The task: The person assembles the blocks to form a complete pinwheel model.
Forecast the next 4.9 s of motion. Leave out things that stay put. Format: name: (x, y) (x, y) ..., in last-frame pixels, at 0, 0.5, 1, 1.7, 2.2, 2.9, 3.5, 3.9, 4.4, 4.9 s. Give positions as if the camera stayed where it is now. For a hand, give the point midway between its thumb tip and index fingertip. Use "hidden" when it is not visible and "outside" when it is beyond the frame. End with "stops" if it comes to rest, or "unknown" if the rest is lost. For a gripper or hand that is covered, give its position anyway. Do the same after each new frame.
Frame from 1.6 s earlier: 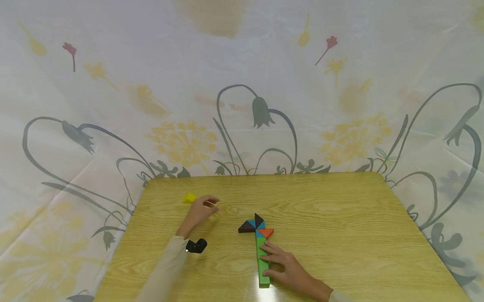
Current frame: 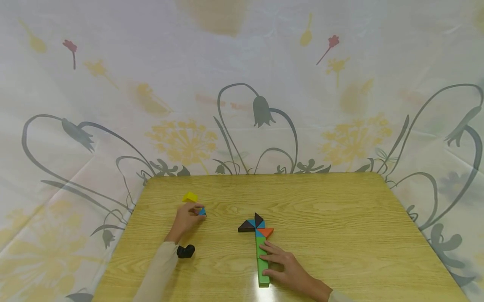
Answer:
small blue triangular block: (202, 212) (207, 215) (211, 219) (220, 230) (227, 233) (239, 237) (248, 236) (249, 235) (251, 232) (251, 231)
left hand: (208, 210) (212, 214) (216, 217) (228, 229) (236, 231) (247, 235) (249, 238) (252, 237) stops

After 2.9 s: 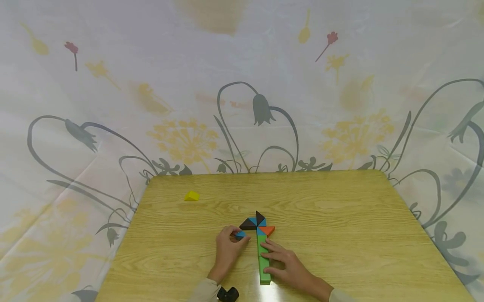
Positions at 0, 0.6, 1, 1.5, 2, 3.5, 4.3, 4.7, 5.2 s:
small blue triangular block: (240, 235) (249, 234) (251, 233) stops
left hand: (249, 233) (251, 236) (253, 235) (254, 232) (255, 232) (250, 228) (222, 210) (207, 202) (195, 195)

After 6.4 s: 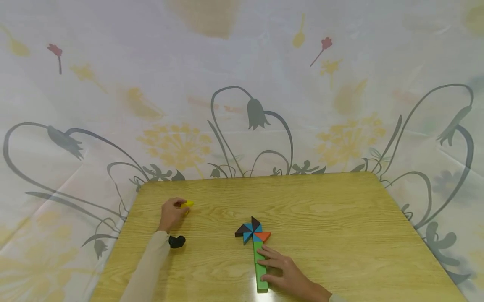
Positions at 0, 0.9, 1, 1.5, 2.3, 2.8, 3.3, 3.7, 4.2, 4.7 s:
yellow triangular block: (188, 204) (190, 210) (191, 211) (199, 215) (214, 227) (223, 234) (229, 238) (235, 241) (242, 246) (244, 250)
left hand: (191, 204) (190, 208) (192, 208) (201, 212) (215, 223) (224, 230) (229, 233) (235, 235) (242, 241) (244, 246)

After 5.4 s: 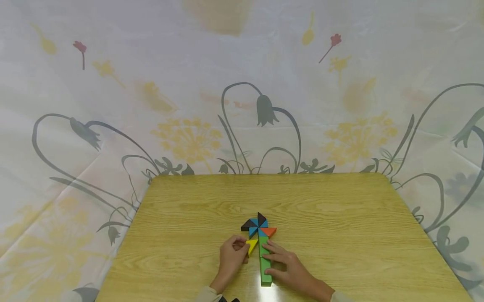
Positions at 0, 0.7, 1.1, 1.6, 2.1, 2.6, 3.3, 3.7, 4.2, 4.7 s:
left hand: (251, 242) (253, 238) (253, 235) stops

